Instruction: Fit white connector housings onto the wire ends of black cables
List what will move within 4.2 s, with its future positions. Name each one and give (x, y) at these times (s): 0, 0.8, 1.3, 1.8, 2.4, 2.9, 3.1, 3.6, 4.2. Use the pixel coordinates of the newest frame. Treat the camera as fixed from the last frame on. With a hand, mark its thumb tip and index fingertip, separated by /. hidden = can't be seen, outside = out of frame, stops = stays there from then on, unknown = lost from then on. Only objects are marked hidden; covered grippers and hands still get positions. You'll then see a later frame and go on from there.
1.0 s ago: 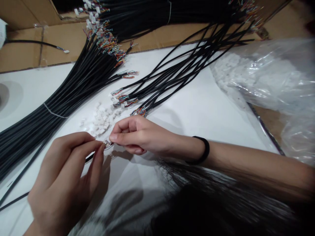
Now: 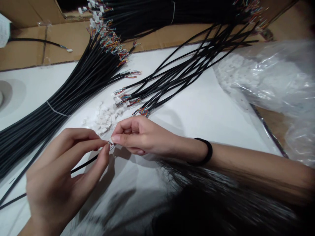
black cable with colored wire ends: (22, 196) (24, 195) (24, 197) (23, 198) (23, 197) (24, 195) (25, 194) (28, 191) (21, 193)
left hand: (108, 147)/(108, 148) (105, 148)/(107, 148) (108, 147)/(109, 143) (110, 147)/(114, 148) (109, 148)/(110, 155) (110, 148)/(113, 149) (109, 148)/(111, 149) (111, 146)/(111, 148) (106, 150)/(108, 153)
right hand: (101, 145)/(116, 145) (99, 145)/(120, 144) (103, 147)/(116, 145) (105, 146)/(117, 144) (106, 150)/(119, 146) (104, 148)/(117, 146) stops

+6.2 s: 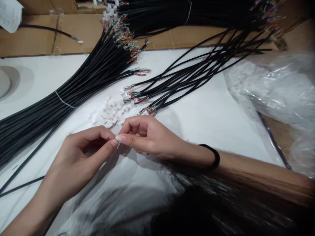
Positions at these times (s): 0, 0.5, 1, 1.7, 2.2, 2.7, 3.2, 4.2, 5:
black cable with colored wire ends: (37, 180) (28, 183) (36, 177) (25, 183) (29, 183) (24, 185) (16, 189) (16, 186) (28, 181)
small white connector housing: (118, 138) (118, 138) (118, 138) (116, 140) (117, 142) (116, 140) (115, 136) (112, 129) (117, 135)
left hand: (120, 142)/(116, 148) (118, 142)/(117, 145) (121, 143)/(116, 148) (118, 150)/(117, 152) (120, 150)/(118, 155) (120, 152)/(117, 152) (117, 149)/(116, 137) (109, 138)/(110, 140) (118, 143)/(119, 153)
right hand: (112, 145)/(123, 142) (113, 142)/(123, 140) (115, 143)/(125, 141) (111, 140)/(123, 142) (113, 146)/(122, 146) (110, 143)/(122, 144) (111, 137)/(123, 140) (115, 142)/(126, 142) (113, 129)/(122, 134)

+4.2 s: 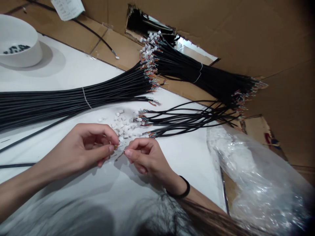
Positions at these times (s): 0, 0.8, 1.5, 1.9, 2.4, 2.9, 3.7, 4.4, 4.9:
black cable with colored wire ends: (28, 165) (37, 163) (43, 157) (42, 158) (41, 161) (32, 163) (47, 160) stops
small white connector housing: (121, 141) (123, 147) (125, 148) (125, 148) (126, 147) (126, 148) hidden hidden hidden
left hand: (116, 148)/(116, 149) (123, 155)/(120, 163) (117, 149)/(121, 154) (114, 152)/(118, 150) (118, 151)/(125, 155) (119, 155)/(124, 145) (112, 156)/(122, 162) (115, 154)/(117, 164) (115, 155)/(123, 163)
right hand: (123, 154)/(128, 156) (124, 142)/(126, 147) (125, 145)/(130, 152) (125, 145)/(131, 152) (126, 145)/(132, 152) (126, 146)/(131, 153) (123, 150)/(129, 156) (122, 149)/(129, 155) (120, 150)/(128, 155)

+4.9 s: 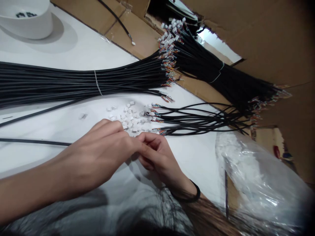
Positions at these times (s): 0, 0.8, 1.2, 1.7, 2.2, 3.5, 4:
black cable with colored wire ends: (54, 143) (45, 145) (32, 146) (39, 145) (38, 145) (36, 146) (29, 146)
small white connector housing: hidden (134, 141) (134, 143) (133, 144) (131, 144) stops
left hand: (125, 148)/(132, 157) (127, 140)/(131, 134) (131, 149)/(127, 154) (133, 147)/(127, 153) (128, 150)/(122, 155) (131, 157)/(123, 161) (131, 154)/(120, 159)

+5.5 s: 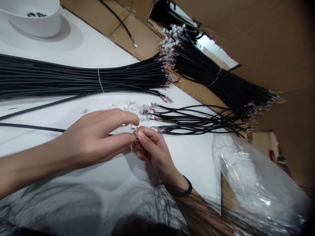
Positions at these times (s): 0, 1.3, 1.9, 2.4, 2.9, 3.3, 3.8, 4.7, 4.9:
small white connector housing: (136, 134) (136, 137) (132, 139) (133, 138) (134, 137) (134, 137) (134, 138) (131, 143) (130, 143)
left hand: (128, 136)/(134, 132) (129, 143)/(128, 146) (127, 137)/(126, 144) (126, 138)/(128, 144) (127, 142)/(134, 146) (125, 140)/(135, 145) (129, 140)/(133, 138) (130, 147)/(123, 152) (131, 147)/(123, 152)
right hand: (137, 131)/(139, 144) (137, 132)/(139, 145) (133, 136)/(135, 147) (134, 135)/(136, 148) (134, 134)/(135, 146) (135, 135)/(139, 147) (134, 137)/(137, 148) (130, 142)/(133, 151) (128, 144)/(133, 151)

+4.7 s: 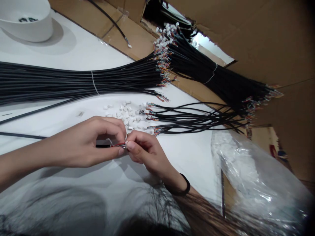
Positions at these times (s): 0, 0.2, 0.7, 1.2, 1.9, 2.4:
black cable with colored wire ends: (40, 138) (40, 137) (42, 135) (42, 135) (43, 138) (25, 136)
small white connector housing: (127, 144) (126, 144) (128, 140) stops
left hand: (126, 148)/(119, 154) (126, 148)/(119, 154) (124, 142)/(124, 142) (118, 141)/(121, 143) (122, 139)/(126, 144) (121, 148)/(122, 156)
right hand: (125, 144)/(130, 152) (123, 145)/(129, 152) (128, 138)/(132, 148) (130, 133)/(135, 146) (130, 136)/(134, 148) (128, 137)/(133, 148)

